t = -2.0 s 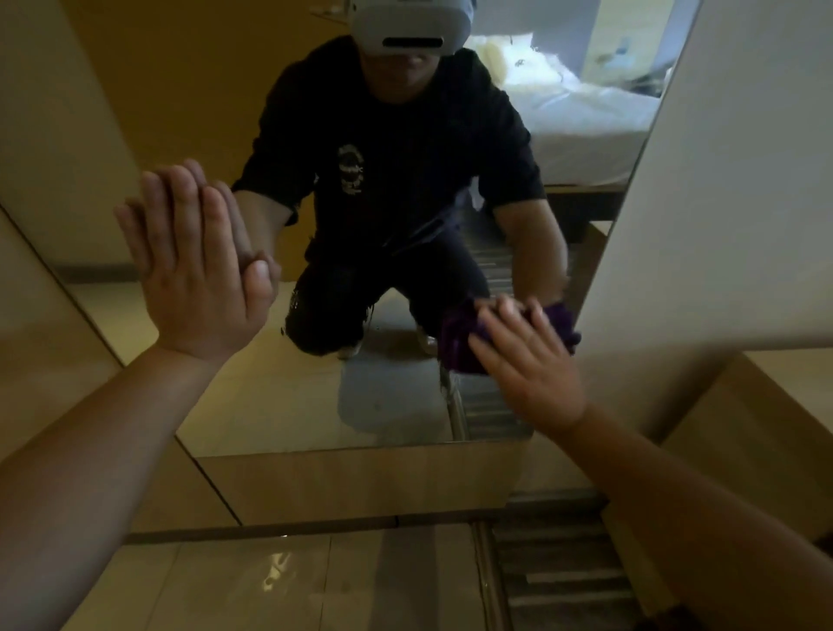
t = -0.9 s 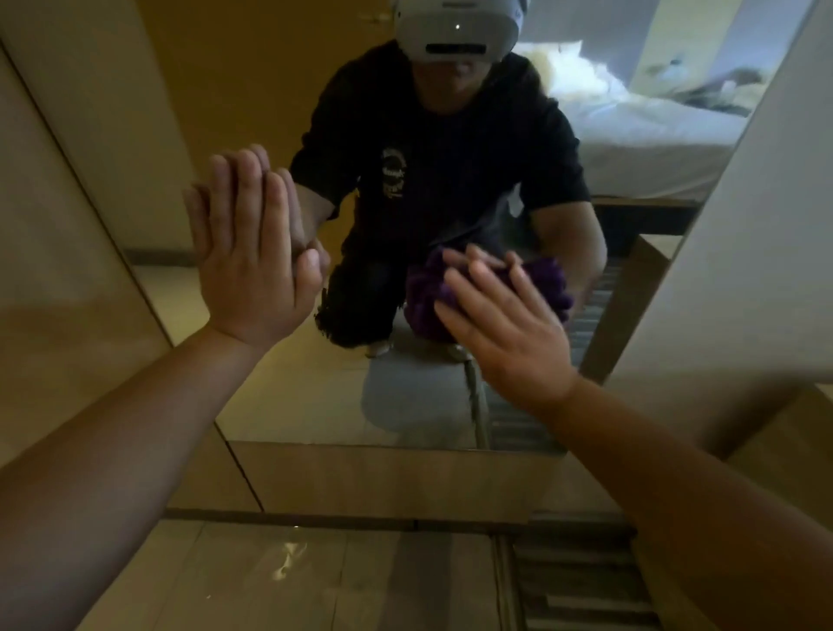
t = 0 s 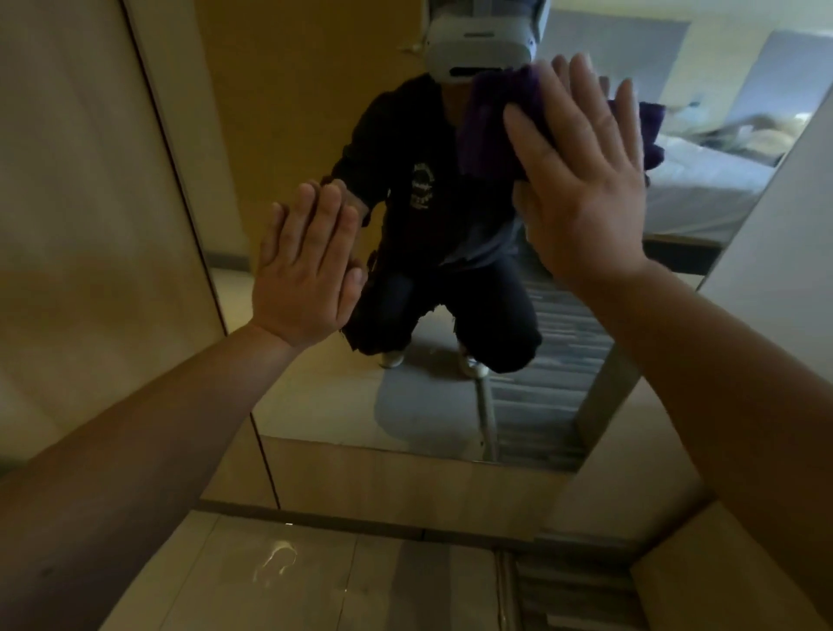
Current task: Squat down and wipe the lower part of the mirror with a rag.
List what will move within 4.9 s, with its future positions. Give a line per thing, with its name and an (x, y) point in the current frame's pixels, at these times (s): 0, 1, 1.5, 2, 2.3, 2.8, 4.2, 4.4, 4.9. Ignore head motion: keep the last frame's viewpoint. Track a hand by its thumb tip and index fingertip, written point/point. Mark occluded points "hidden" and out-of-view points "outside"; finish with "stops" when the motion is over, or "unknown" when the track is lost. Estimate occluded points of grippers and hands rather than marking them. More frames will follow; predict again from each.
purple rag: (553, 125) (442, 287) (373, 231) (382, 397) (333, 262) (257, 230) (281, 415) (307, 419) (443, 442)
left hand: (355, 261)/(347, 199) (320, 250)/(309, 181) (239, 182)/(209, 106) (237, 185)/(207, 105) (210, 186)/(183, 111) (139, 189)/(93, 126) (145, 205)/(95, 145) (165, 242)/(119, 187) (235, 310)/(193, 270)
right hand: (524, 153)/(519, 101) (437, 304)/(404, 275) (359, 249)/(328, 217) (396, 425)/(343, 399) (329, 283)/(296, 256) (248, 249)/(217, 219) (306, 435)/(257, 431) (329, 435)/(281, 435) (462, 454)/(423, 451)

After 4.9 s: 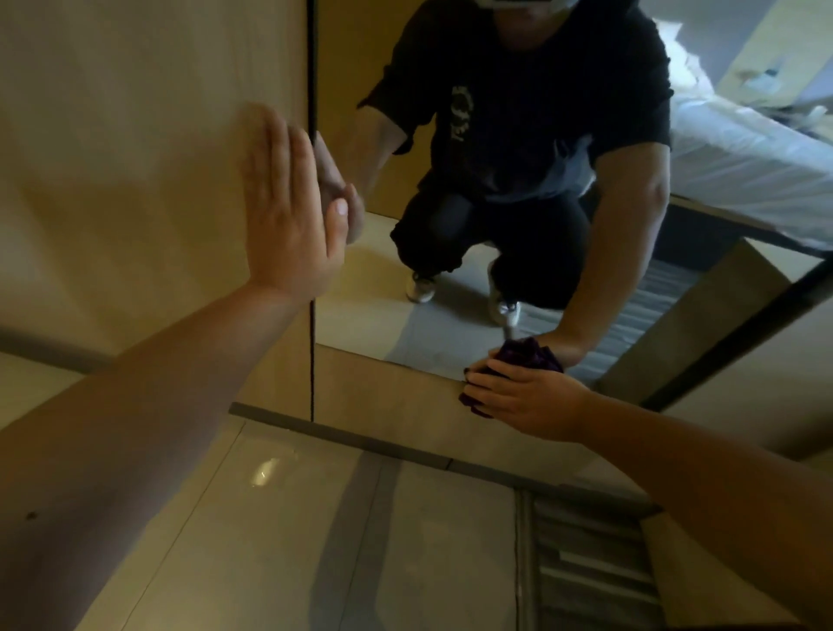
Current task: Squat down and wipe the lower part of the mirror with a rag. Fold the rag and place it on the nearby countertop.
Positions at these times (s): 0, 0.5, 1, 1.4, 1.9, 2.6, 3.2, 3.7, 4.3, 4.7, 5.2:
purple rag: (508, 380) (606, 407) (659, 421) (641, 452) outside hidden hidden hidden hidden hidden outside
left hand: (335, 191)/(291, 130) (375, 231)/(327, 182) (377, 232)/(328, 182) (371, 244)/(330, 186) (585, 145)/(553, 93) unknown
right hand: (526, 394)/(485, 386) (634, 422)/(589, 412) (655, 423)/(628, 418) (643, 465)/(599, 431) outside/(763, 355) unknown

